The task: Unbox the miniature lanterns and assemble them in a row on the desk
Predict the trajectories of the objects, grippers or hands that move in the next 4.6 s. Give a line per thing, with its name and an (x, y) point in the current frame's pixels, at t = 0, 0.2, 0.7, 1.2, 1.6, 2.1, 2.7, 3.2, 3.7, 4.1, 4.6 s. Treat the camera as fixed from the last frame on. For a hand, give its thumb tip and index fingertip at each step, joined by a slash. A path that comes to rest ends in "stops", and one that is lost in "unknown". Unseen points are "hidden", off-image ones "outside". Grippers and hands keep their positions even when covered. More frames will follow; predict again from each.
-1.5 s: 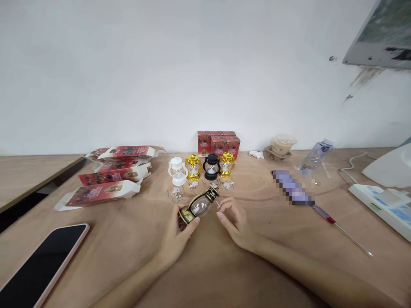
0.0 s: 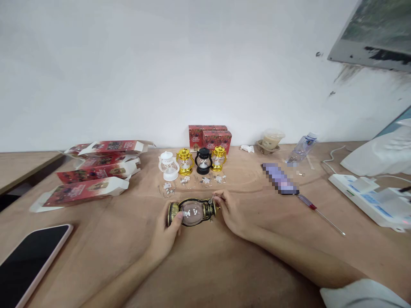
bronze miniature lantern: (191, 212) (190, 209) (175, 214) (179, 215) (179, 215) (179, 216) (179, 214) (180, 216) (181, 218) (179, 216) (178, 218)
thin wire lantern handle: (215, 208) (219, 215) (243, 169) hidden hidden hidden hidden (234, 178) stops
small white battery cover: hidden hidden (169, 220) (184, 223) (184, 217) (191, 220) (187, 217) (188, 219) (188, 220) (187, 219) (190, 221)
left hand: (184, 210)/(181, 209) (182, 206)/(177, 209) (184, 217)/(171, 208) (187, 218)/(187, 205) (190, 214)/(188, 201) (187, 215)/(193, 202) (185, 215)/(190, 202) unknown
right hand: (218, 198)/(213, 201) (218, 199)/(213, 201) (241, 169)/(241, 173) (237, 180)/(232, 179) (223, 196)/(221, 192) (194, 221)/(194, 225) (234, 172)/(234, 174) unknown

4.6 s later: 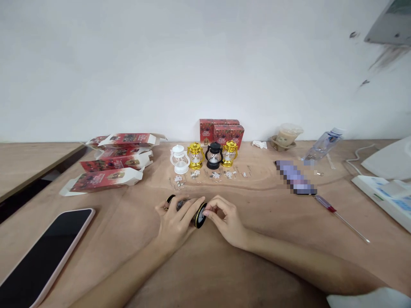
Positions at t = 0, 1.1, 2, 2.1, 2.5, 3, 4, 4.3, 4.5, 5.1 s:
small white battery cover: (202, 215) (243, 168) stops
left hand: (198, 209)/(204, 199) (197, 206)/(198, 195) (198, 207)/(201, 192) (198, 208)/(201, 193) (200, 210)/(202, 193) (197, 209)/(203, 192) (196, 208)/(204, 192) (197, 208)/(201, 191) stops
right hand: (205, 211)/(207, 216) (246, 166)/(244, 171) (201, 214)/(199, 213) stops

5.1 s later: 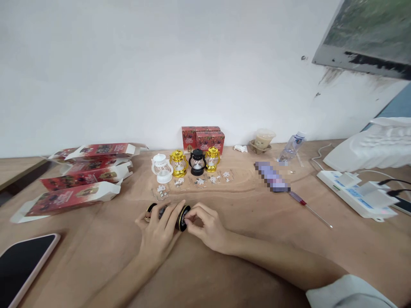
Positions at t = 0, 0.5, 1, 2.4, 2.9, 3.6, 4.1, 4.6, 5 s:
bronze miniature lantern: (170, 215) (171, 214) (170, 216) (200, 154) (220, 139) (222, 153) (222, 154) (224, 157) (225, 159)
left hand: (181, 217)/(184, 202) (179, 217)/(181, 201) (179, 216)/(183, 203) (222, 154)/(220, 157) (234, 145)/(232, 149) (237, 163)/(236, 158) (243, 158)/(242, 152) unknown
right hand: (188, 221)/(186, 224) (186, 220)/(181, 221) (187, 221)/(185, 224) (237, 153)/(232, 159) unknown

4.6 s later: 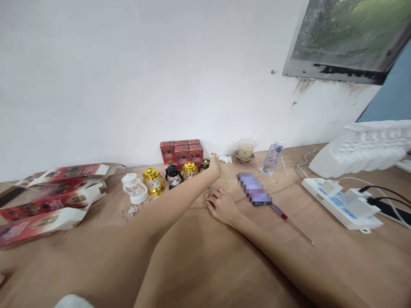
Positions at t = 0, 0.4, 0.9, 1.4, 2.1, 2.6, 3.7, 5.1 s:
red lantern box: (168, 152) (168, 152) (168, 152) (168, 152) (168, 152) (168, 152) (165, 177) (154, 230)
right hand: (208, 202)/(207, 201) (211, 204)/(209, 201) (211, 203)/(211, 204) (210, 189)/(211, 191) (210, 184)/(208, 184) (175, 150)/(172, 148) (175, 168)/(183, 160) (196, 213)/(193, 210)

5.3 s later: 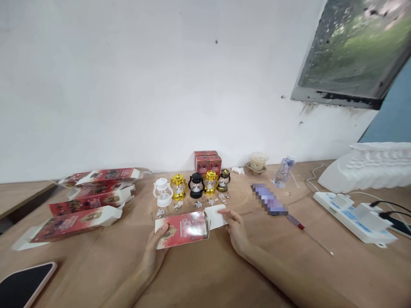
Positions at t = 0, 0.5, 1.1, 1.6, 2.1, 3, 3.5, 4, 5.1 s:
red lantern box: (184, 228) (186, 225) (192, 225) (189, 221) (173, 207) (199, 177) (203, 188) (202, 192) (207, 173)
white miniature lantern: hidden hidden hidden (222, 208) (243, 204) (245, 219) stops
left hand: (171, 222)/(177, 217) (174, 223)/(174, 212) (185, 233)/(178, 213) (174, 221)/(178, 215) (154, 213)/(176, 218) (200, 195)/(200, 150) (198, 197)/(204, 173) (193, 202)/(190, 194) (186, 184)/(188, 183)
right hand: (222, 213)/(218, 214) (211, 222)/(215, 234) (215, 224)/(210, 218) (229, 203)/(229, 205) (244, 186)/(247, 190) (202, 192)/(198, 163) (208, 196)/(197, 166) (204, 204)/(197, 181) (204, 187)/(201, 159)

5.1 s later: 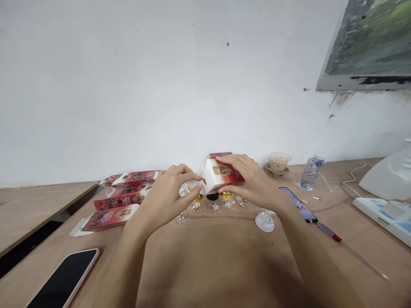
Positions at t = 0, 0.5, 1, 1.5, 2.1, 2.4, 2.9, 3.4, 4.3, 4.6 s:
red lantern box: (222, 174) (217, 190) (209, 200) (223, 178) (220, 179) (230, 181) (162, 159) (134, 168) stops
white miniature lantern: (265, 220) (265, 220) (265, 220) (265, 220) (265, 220) (265, 220) (265, 220) (265, 220) (218, 217) (215, 217)
left hand: (202, 185)/(203, 184) (201, 201)/(199, 189) (192, 197)/(192, 164) (209, 197)/(216, 186) (222, 198)/(212, 176) (220, 185)/(204, 179) (160, 157)/(159, 167) (165, 176)/(163, 180) (218, 239)/(208, 223) (214, 241)/(204, 222)
right hand: (220, 188)/(216, 160) (216, 182)/(209, 173) (205, 221)/(211, 190) (220, 169)/(224, 161) (209, 181)/(215, 158) (228, 169)/(230, 172) (236, 163)/(243, 147) (254, 185)/(254, 174) (234, 216)/(229, 214) (228, 228)/(227, 227)

